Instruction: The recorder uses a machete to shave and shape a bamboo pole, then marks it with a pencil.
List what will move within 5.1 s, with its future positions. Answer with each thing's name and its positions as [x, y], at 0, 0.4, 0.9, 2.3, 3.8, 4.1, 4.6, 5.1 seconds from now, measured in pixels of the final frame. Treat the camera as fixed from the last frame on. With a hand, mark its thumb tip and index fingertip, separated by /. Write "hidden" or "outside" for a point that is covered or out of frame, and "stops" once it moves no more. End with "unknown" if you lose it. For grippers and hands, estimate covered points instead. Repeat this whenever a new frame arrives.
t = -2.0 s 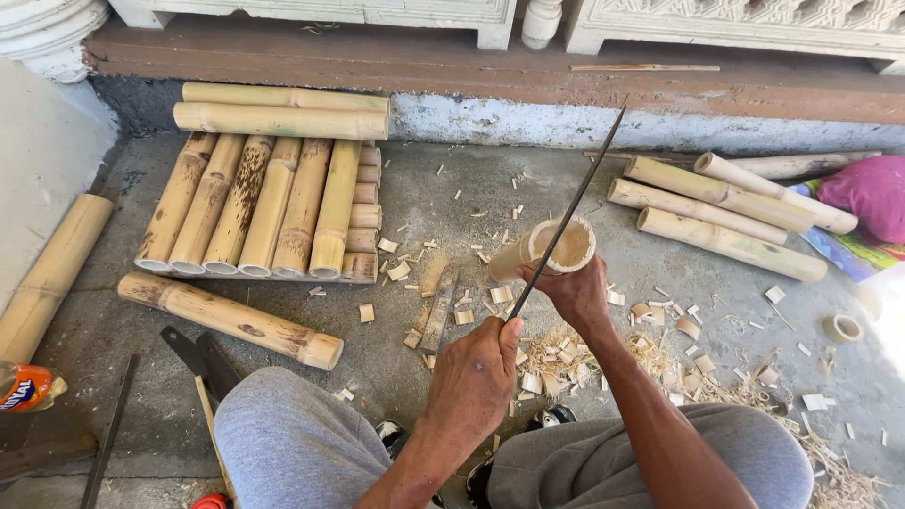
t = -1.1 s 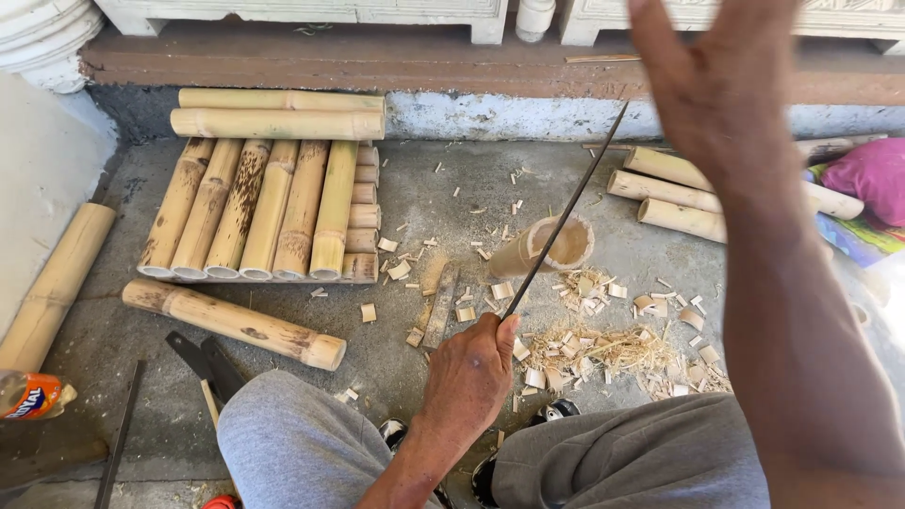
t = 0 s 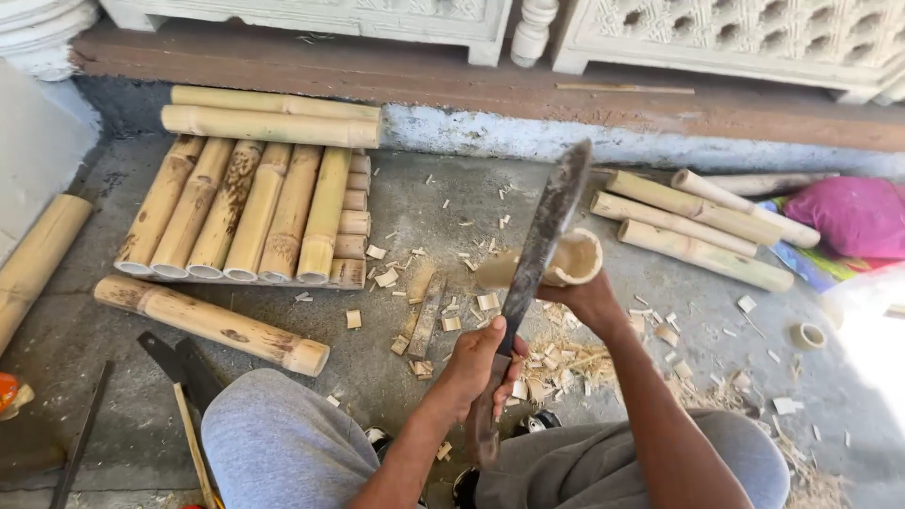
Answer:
machete: [526, 283] [500, 300] [525, 304] [524, 313] [506, 290] [524, 273] [531, 255] [512, 274]
bamboo tube with notched end: [544, 264] [547, 256] [558, 257] [561, 251] [550, 242] [542, 246] [529, 252] [530, 253]
left hand: [499, 320]/[521, 357] [479, 344]/[501, 374] [493, 348]/[510, 389] [490, 359]/[507, 398] [494, 353]/[488, 369] [490, 343]/[489, 367] [495, 340]/[497, 358] [488, 334]/[492, 364]
right hand: [534, 293]/[550, 249] [528, 278]/[551, 245] [537, 282]/[547, 250] [542, 268]/[562, 242] [536, 267]/[566, 229] [530, 263]/[570, 223] [513, 276]/[554, 239] [515, 278]/[549, 241]

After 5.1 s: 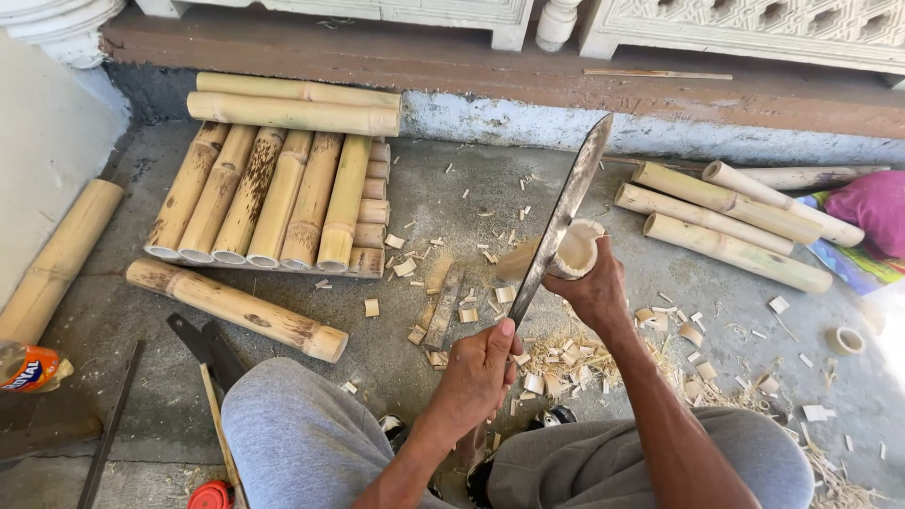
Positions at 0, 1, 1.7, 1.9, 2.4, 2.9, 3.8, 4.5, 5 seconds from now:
machete: [534, 276] [538, 284] [544, 277] [570, 253] [557, 264] [556, 264] [544, 271] [540, 287] [557, 286]
left hand: [509, 336]/[512, 366] [511, 333]/[511, 361] [513, 343]/[512, 362] [522, 342]/[521, 353] [524, 338]/[517, 365] [525, 340]/[516, 366] [513, 344]/[504, 370] [520, 350]/[506, 373] [536, 347]/[547, 378]

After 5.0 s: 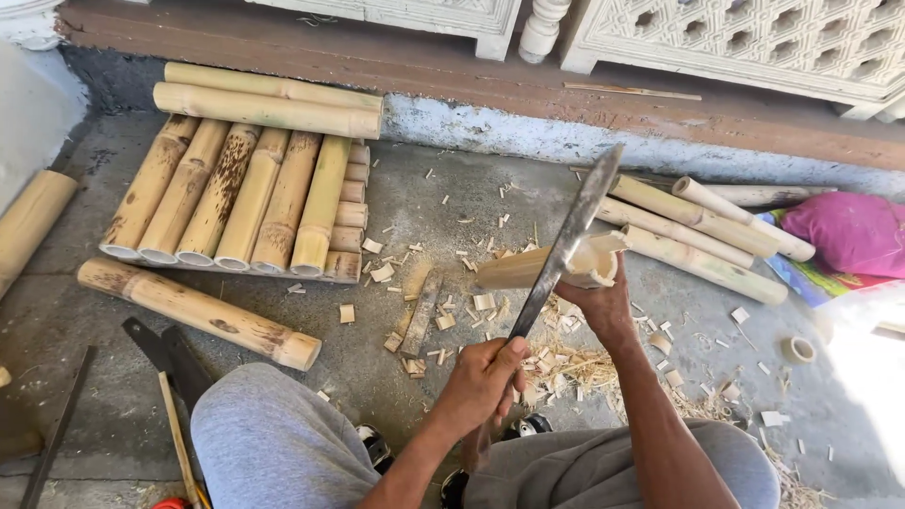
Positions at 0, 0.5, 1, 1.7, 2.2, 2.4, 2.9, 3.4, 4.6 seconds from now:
machete: [544, 287] [530, 306] [524, 292] [527, 337] [524, 328] [516, 297] [525, 320] [532, 337] [548, 284]
left hand: [524, 347]/[532, 378] [502, 361]/[525, 396] [495, 360]/[516, 398] [496, 370]/[506, 417] [493, 372]/[505, 419] [485, 367]/[504, 405] [483, 370]/[502, 409] [491, 379]/[505, 421] [513, 352]/[508, 377]
right hand: [551, 287]/[584, 250] [566, 282]/[593, 250] [566, 286]/[569, 267] [564, 282]/[568, 260] [568, 278]/[585, 252] [566, 277]/[596, 241] [564, 282]/[570, 265] [560, 285]/[571, 261] [522, 293]/[564, 255]

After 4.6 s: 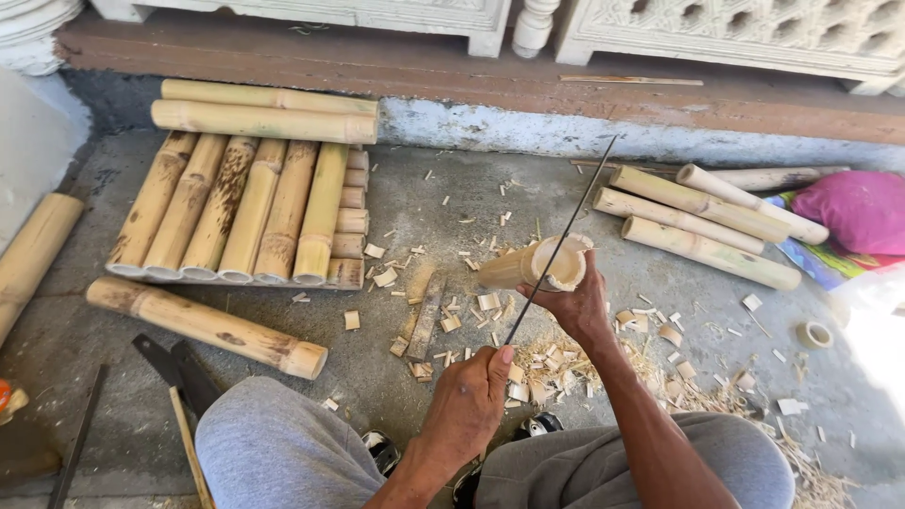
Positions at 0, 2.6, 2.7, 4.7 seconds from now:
machete: [542, 279] [413, 322] [410, 319] outside
bamboo tube with notched end: [537, 266] outside outside hidden
left hand: [508, 349]/[504, 374] [392, 368]/[399, 398] [392, 368]/[399, 398] outside
right hand: [517, 288]/[559, 247] [882, 462]/outside [860, 461]/outside [620, 292]/[636, 286]

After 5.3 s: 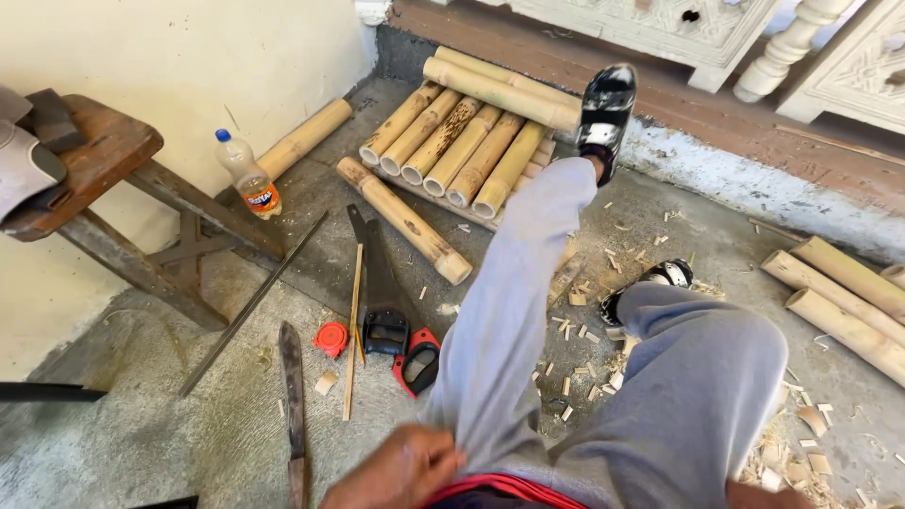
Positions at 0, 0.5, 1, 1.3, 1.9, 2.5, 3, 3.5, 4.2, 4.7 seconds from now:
brown-speckled bamboo pole: [404, 221] [404, 221] [404, 221] [388, 224] [408, 236] [623, 194] [648, 336] [631, 365] [637, 364] [631, 360]
thin bamboo measuring stick: [353, 331] [353, 331] [353, 331] [353, 331] [353, 331] [353, 331] [353, 331] [333, 199] [374, 220] [382, 216]
yellow pencil: [359, 346] [359, 346] [359, 346] [359, 346] [359, 346] [359, 346] [359, 346] [359, 346] [359, 346] [348, 315]
left hand: [458, 461]/[428, 466] [434, 350]/[408, 370] [453, 162]/[447, 176] [451, 258]/[427, 265] [460, 245]/[452, 250] [545, 329]/[542, 317] [343, 398]/[324, 401] [337, 364]/[326, 373] [327, 377]/[315, 381] [332, 381]/[321, 379]

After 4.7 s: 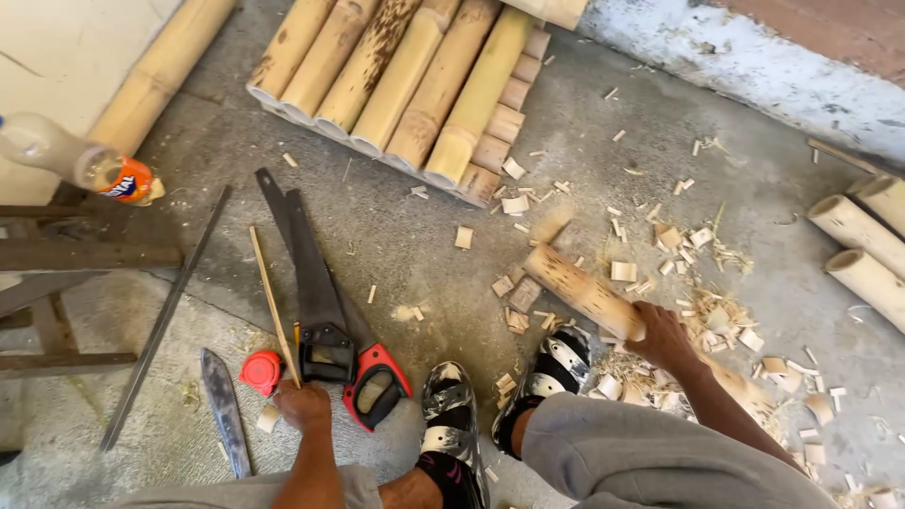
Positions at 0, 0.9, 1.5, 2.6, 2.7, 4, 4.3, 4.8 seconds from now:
thin bamboo measuring stick: [276, 311] [420, 179] [780, 213] [795, 295] [793, 294] [747, 309] [758, 312] [747, 318]
yellow pencil: [297, 349] [455, 281] [699, 227] [781, 288] [775, 259] [688, 256] [690, 261] [696, 262]
left hand: [309, 386]/[295, 386] [371, 304]/[363, 302] [535, 302]/[529, 289] [625, 317]/[630, 304] [627, 302]/[638, 292] [569, 279]/[563, 280] [568, 281]/[561, 281] [538, 279]/[541, 273]
right hand: [624, 348]/[635, 305] [638, 345]/[643, 317] [643, 336]/[645, 301] [663, 339]/[671, 330] [661, 337]/[668, 331] [663, 337]/[668, 335] stops

